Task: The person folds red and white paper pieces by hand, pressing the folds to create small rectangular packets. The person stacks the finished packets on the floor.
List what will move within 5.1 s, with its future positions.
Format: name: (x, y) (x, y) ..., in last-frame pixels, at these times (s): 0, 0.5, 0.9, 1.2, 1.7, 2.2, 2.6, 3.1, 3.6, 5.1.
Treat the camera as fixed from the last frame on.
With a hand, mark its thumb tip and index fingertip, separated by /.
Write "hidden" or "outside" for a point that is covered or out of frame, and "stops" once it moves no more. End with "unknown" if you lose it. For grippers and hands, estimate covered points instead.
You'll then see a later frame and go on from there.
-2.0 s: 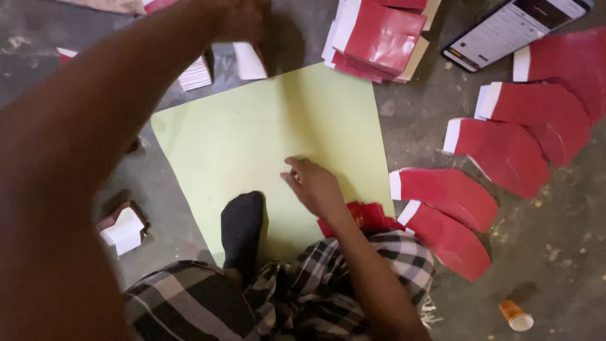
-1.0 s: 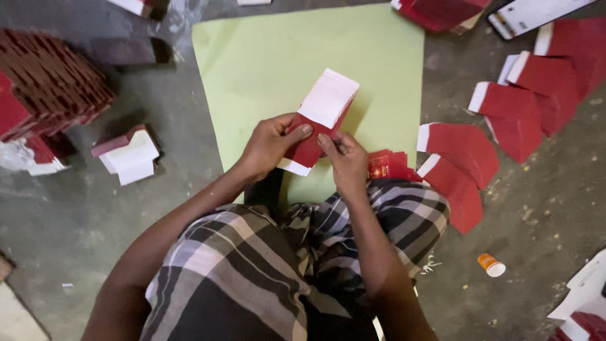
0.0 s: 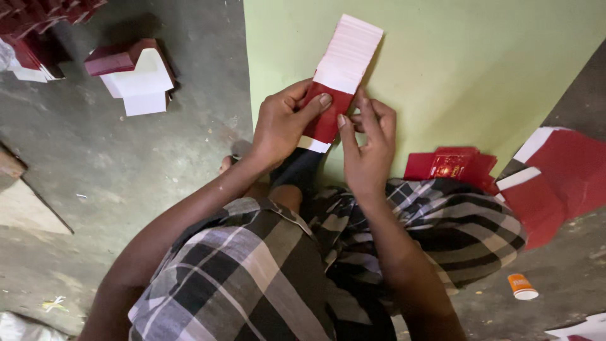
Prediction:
stack of red and white paper pieces: (338, 85) (336, 85) (335, 84) (339, 86) (337, 86) (334, 79) (367, 74) (365, 59) (382, 74) (400, 98)
left hand: (324, 98)/(329, 85) (325, 95)/(330, 87) (325, 95)/(329, 87) (328, 99)/(332, 86) (332, 102)/(332, 84) (327, 94)/(331, 82) (349, 97)/(349, 77) (331, 73)/(341, 45) (358, 98)/(364, 74) (365, 112)/(377, 96)
right hand: (342, 119)/(361, 88) (343, 116)/(361, 89) (342, 118)/(360, 91) (352, 99)/(362, 87) (354, 94)/(365, 86) (356, 99)/(386, 74) (361, 101)/(375, 80) (344, 90)/(375, 46) (380, 98)/(384, 100) (391, 106)/(400, 104)

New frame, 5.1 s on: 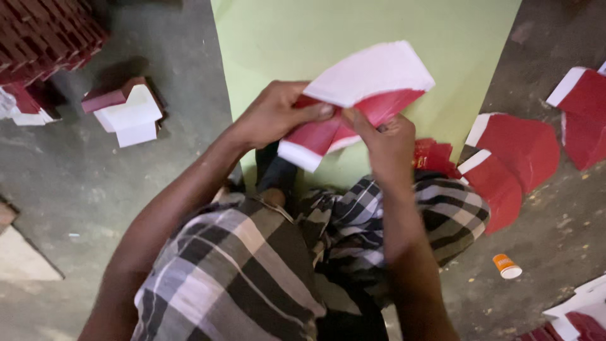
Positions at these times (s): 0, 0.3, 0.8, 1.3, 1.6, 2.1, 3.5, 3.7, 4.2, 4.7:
stack of red and white paper pieces: (358, 99) (367, 92) (372, 67) (337, 89) (335, 89) (329, 98) (325, 95) stops
left hand: (330, 114)/(339, 101) (335, 112)/(343, 98) (337, 68)/(342, 44) (315, 86)/(317, 70) (312, 104)/(323, 71) (311, 126)/(323, 92) (322, 133)/(326, 88) stops
right hand: (351, 107)/(360, 105) (350, 107)/(356, 101) (371, 107)/(375, 102) (378, 119)/(369, 118) (391, 111)/(382, 109) (378, 82)/(374, 82) (364, 86)/(369, 78) (361, 87)/(365, 75) (364, 83)/(368, 74) (357, 84)/(364, 71)

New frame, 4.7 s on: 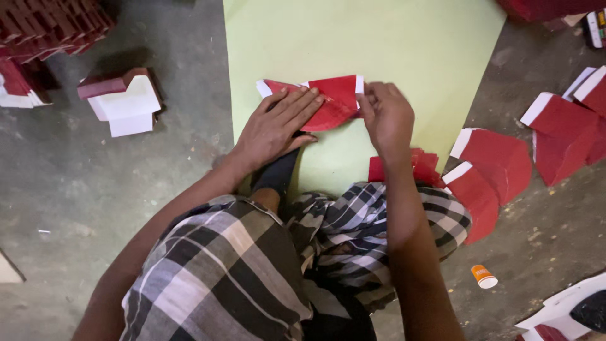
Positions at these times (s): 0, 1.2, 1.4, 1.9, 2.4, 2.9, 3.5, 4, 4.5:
stack of red and white paper pieces: (318, 101) (316, 99) (317, 98) (315, 98) (313, 97) (313, 95) stops
left hand: (315, 143)/(320, 97) (313, 141)/(315, 95) (312, 140)/(314, 93) (313, 139)/(313, 92) (314, 140)/(311, 93) (310, 138)/(309, 91) (308, 138)/(306, 94) (306, 137)/(305, 94) (304, 132)/(302, 90)
right hand: (350, 96)/(357, 85) (347, 93)/(352, 82) (344, 94)/(350, 83) (347, 90)/(349, 80) (340, 89)/(346, 77) (338, 91)/(343, 79) (334, 91)/(341, 82) (332, 89)/(338, 78) (334, 88)/(336, 79)

